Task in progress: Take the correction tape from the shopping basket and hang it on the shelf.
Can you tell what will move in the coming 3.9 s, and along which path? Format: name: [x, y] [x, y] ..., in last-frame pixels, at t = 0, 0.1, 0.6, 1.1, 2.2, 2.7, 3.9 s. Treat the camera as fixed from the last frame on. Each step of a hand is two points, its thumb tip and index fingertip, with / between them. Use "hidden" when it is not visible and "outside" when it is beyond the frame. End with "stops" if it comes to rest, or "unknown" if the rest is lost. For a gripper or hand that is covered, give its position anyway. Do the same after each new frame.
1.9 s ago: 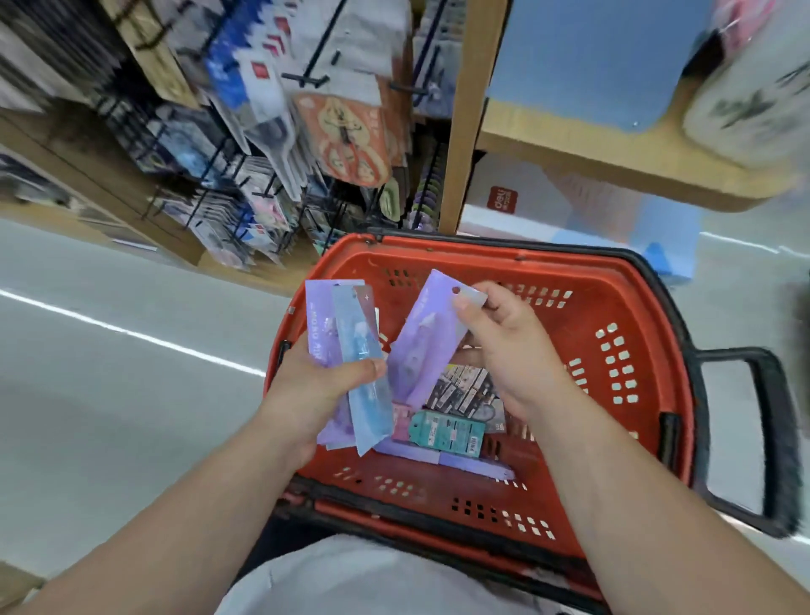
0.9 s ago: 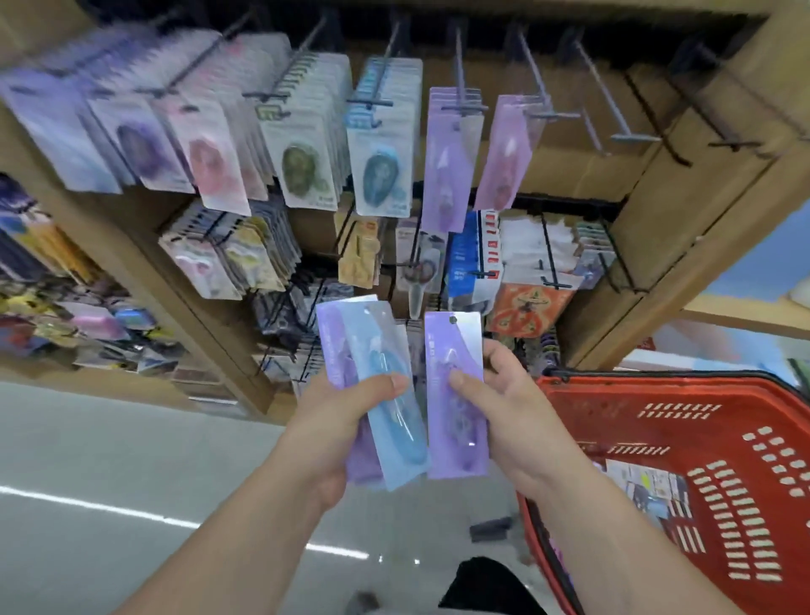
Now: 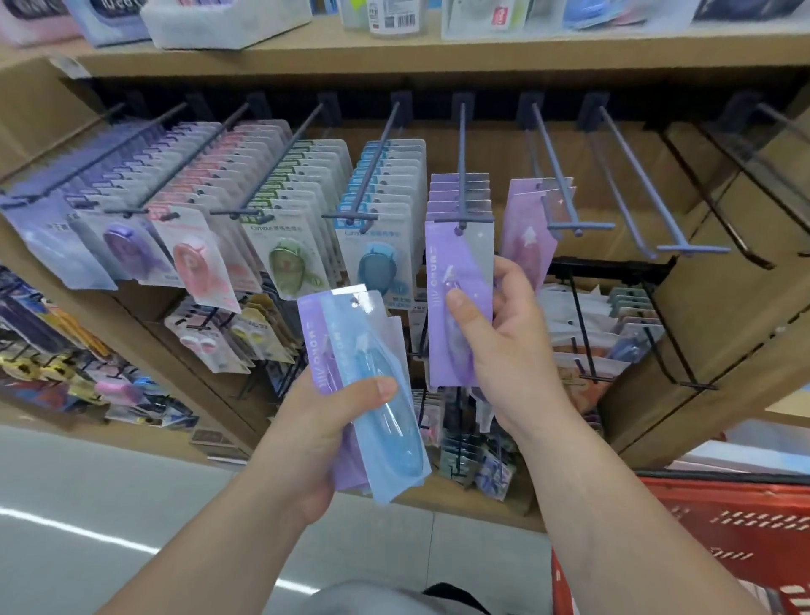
purple correction tape pack: [458, 304] [458, 294] [458, 251] stops
blue correction tape pack: [378, 396] [378, 390] [378, 374] [425, 348] [637, 338] [616, 306] [615, 257]
purple correction tape pack: [328, 374] [327, 364] [327, 345] [370, 363] [499, 366] [498, 354] [505, 334]
purple correction tape pack: hidden hidden hidden hidden [566, 415] [565, 408] [456, 344]
blue correction tape pack: hidden hidden hidden hidden [555, 455] [553, 444] [462, 460]
left hand: [396, 403]/[395, 358] [399, 400]/[400, 354] [392, 378]/[404, 343] [411, 353]/[422, 327] [529, 382]/[526, 354] [528, 370]/[522, 340] [480, 346]/[482, 309]
right hand: [451, 288]/[462, 262] [450, 281]/[460, 267] [456, 299]/[482, 286] [413, 355]/[430, 347] [637, 357]/[639, 334] [615, 318]/[624, 302] [503, 382]/[500, 353]

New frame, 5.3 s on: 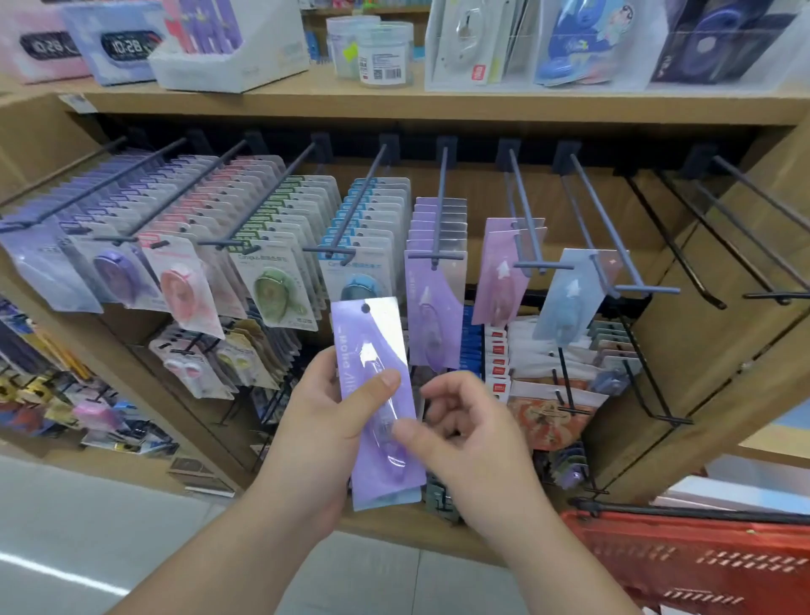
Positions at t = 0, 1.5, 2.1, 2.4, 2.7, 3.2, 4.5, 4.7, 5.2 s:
purple correction tape pack: [378, 402] [437, 315] [468, 323] [468, 323] [468, 323] [468, 323] hidden hidden hidden
blue correction tape pack: [395, 500] [377, 381] [507, 371] [604, 377] [594, 364] [576, 311] hidden hidden hidden
left hand: [401, 379]/[388, 358] [369, 362]/[383, 338] [507, 354]/[503, 328] [446, 277]/[451, 229] [460, 264]/[485, 253] [459, 278]/[477, 250] outside/[535, 588] outside/[533, 593] outside
right hand: [392, 429]/[418, 403] [436, 346]/[441, 342] [513, 409]/[508, 385] [610, 407]/[600, 392] [599, 390]/[598, 377] [578, 334]/[583, 321] outside outside outside

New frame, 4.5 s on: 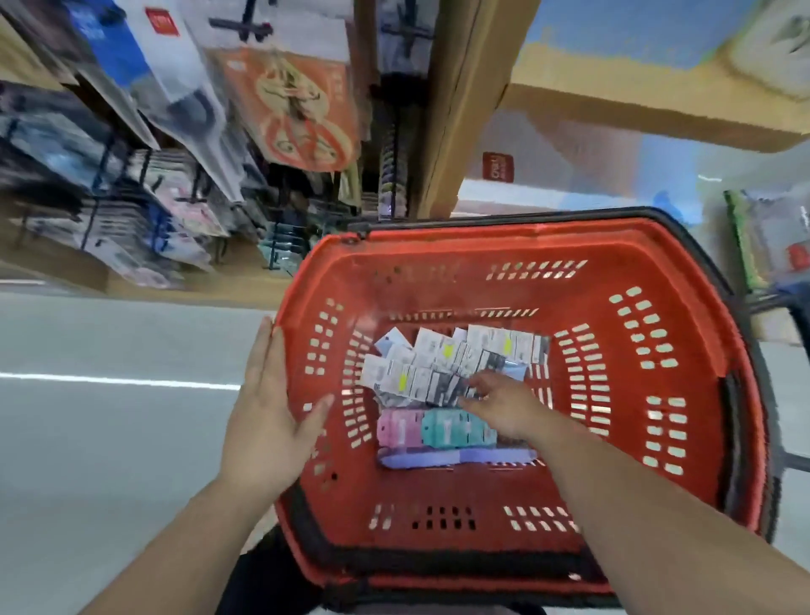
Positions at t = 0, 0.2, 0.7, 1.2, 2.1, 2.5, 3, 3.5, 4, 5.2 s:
purple correction tape pack: [408, 380] [408, 380] [414, 364] [395, 380] [377, 374] [419, 381] [376, 352] [354, 360] [355, 360] [411, 298]
pink correction tape pack: hidden hidden hidden [444, 365] [444, 361] [426, 340] [409, 369] [391, 385] [397, 384] [431, 391]
pink correction tape pack: hidden hidden hidden hidden hidden hidden [462, 353] [447, 359] [449, 335] [447, 362]
left hand: [329, 395]/[273, 320] [333, 400]/[274, 326] [353, 392]/[326, 354] [394, 364]/[402, 367] [393, 357]/[393, 344] [394, 319]/[419, 324] [412, 365]/[410, 349] [383, 377]/[386, 353] [387, 371]/[382, 357] [457, 338]/[442, 327]
right hand: [458, 397]/[468, 380] [430, 386]/[441, 362] [436, 368]/[441, 374] [431, 424]/[428, 401] [463, 349]/[473, 359] [466, 397]/[479, 399] [459, 361]/[461, 352] [467, 370]/[477, 360] [469, 344]/[475, 349] [459, 359]/[460, 338]

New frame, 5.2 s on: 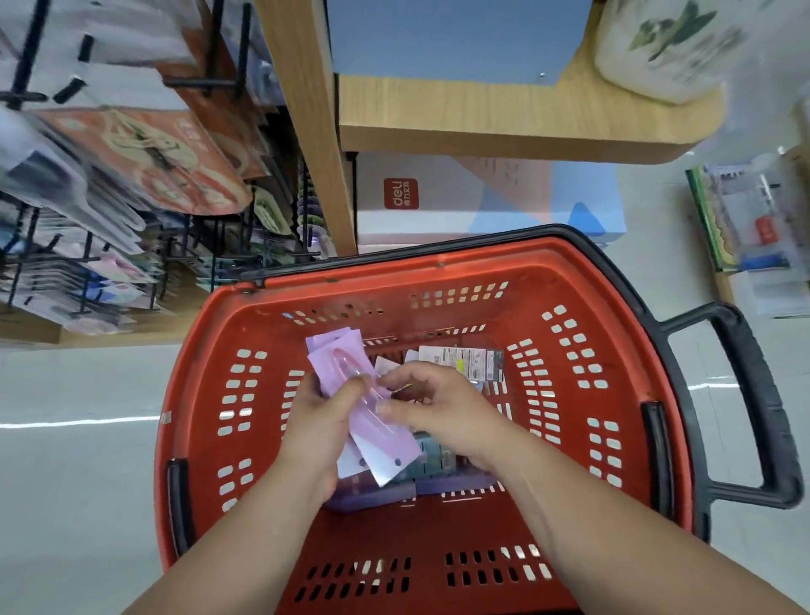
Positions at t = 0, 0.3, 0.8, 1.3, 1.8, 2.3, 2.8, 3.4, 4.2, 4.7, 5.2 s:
purple correction tape pack: [327, 340] [305, 335] [290, 377] hidden hidden hidden [263, 399] [256, 408] [180, 402] [47, 390] hidden
pink correction tape pack: [347, 444] [326, 441] [311, 490] [331, 548] hidden hidden hidden hidden hidden hidden hidden
pink correction tape pack: [364, 408] [339, 401] [328, 444] [356, 469] [326, 507] [367, 571] [313, 535] [308, 542] [359, 527] outside outside
pink correction tape pack: [461, 364] [449, 362] [445, 364] [395, 417] [382, 533] [371, 501] [313, 476] [307, 481] [345, 462] [192, 600] outside
pink correction tape pack: hidden hidden hidden hidden hidden hidden [404, 380] [404, 380] [376, 391] [293, 523] outside
left hand: [376, 380]/[364, 367] [344, 374]/[334, 359] [329, 415]/[323, 398] [369, 435]/[362, 404] [339, 466]/[380, 432] [384, 455]/[375, 419] [320, 446]/[308, 419] [314, 442]/[297, 420] [353, 426]/[334, 401] [225, 497]/[212, 419] outside
right hand: [371, 407]/[376, 381] [457, 357]/[468, 336] [454, 374]/[456, 369] [403, 440]/[410, 380] [381, 515]/[379, 418] [381, 506]/[368, 423] [431, 394]/[442, 381] [411, 403]/[421, 379] [388, 417]/[388, 379] [272, 539]/[240, 390] outside

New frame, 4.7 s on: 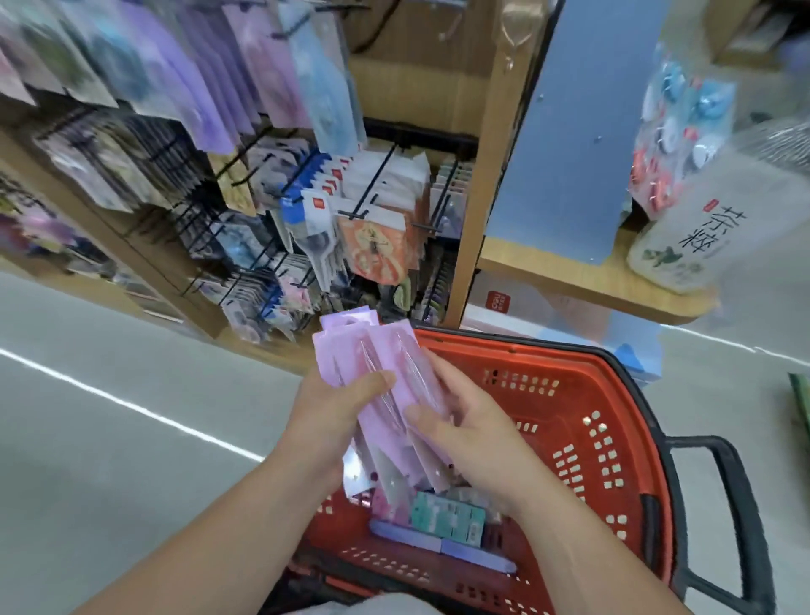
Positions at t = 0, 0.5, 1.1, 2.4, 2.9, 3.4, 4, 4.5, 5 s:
pink correction tape pack: hidden hidden hidden [29, 23] [42, 39] [54, 53] [46, 36] [43, 22] [23, 11]
pink correction tape pack: [356, 463] [95, 370] [35, 259] [44, 191] [58, 162] [74, 149] [60, 140] [56, 132] [38, 108]
pink correction tape pack: [371, 412] [123, 321] [65, 205] [68, 141] [78, 115] [174, 95] [222, 94] [228, 97] [183, 43]
pink correction tape pack: [415, 403] [190, 288] [183, 135] outside outside outside hidden hidden hidden
left hand: [388, 387]/[387, 359] [131, 294]/[153, 274] [38, 162]/[96, 160] [41, 85]/[103, 87] [28, 49]/[100, 79] [82, 109]/[85, 93] [64, 112]/[92, 92] [57, 106]/[89, 86] [72, 88]/[69, 71]
right hand: [405, 406]/[413, 343] [202, 326]/[217, 313] [205, 68]/[185, 76] [151, 64]/[173, 90] [93, 151]/[118, 156] [202, 119]/[192, 98] [224, 15]/[215, 39] [232, 22]/[221, 58] [33, 119]/[88, 128]

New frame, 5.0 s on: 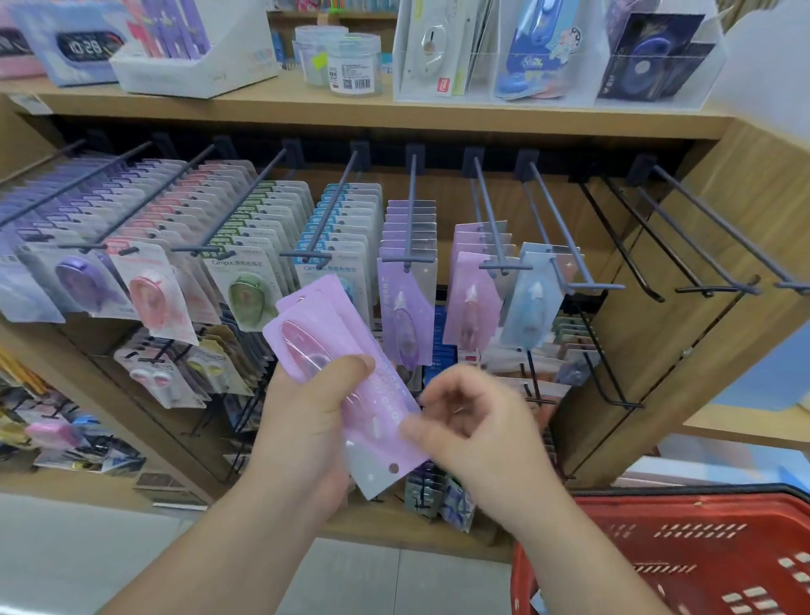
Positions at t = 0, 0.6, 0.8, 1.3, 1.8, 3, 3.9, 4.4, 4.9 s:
purple correction tape pack: hidden hidden [325, 321] [342, 354] [308, 331] [335, 331] [370, 344] [408, 397] [410, 360]
pink correction tape pack: [327, 299] [379, 312] [382, 321] [398, 378] [371, 392] [403, 392] [497, 464] [500, 433] [502, 389]
pink correction tape pack: [347, 396] [391, 396] [406, 407] [431, 457] [523, 400] [489, 312] stops
left hand: [375, 366]/[363, 346] [303, 320]/[368, 308] [265, 311]/[367, 303] [402, 369]/[401, 374] [382, 362]/[359, 336] [393, 357]/[386, 329] [365, 332]/[354, 296] [356, 358]/[341, 353] [413, 341]/[422, 348]
right hand: [398, 427]/[420, 412] [434, 414]/[432, 419] [455, 411]/[450, 419] [486, 441]/[483, 438] [510, 343]/[511, 368] [510, 324]/[513, 333] [505, 386]/[488, 389] [480, 375]/[498, 392] [513, 320]/[505, 335]

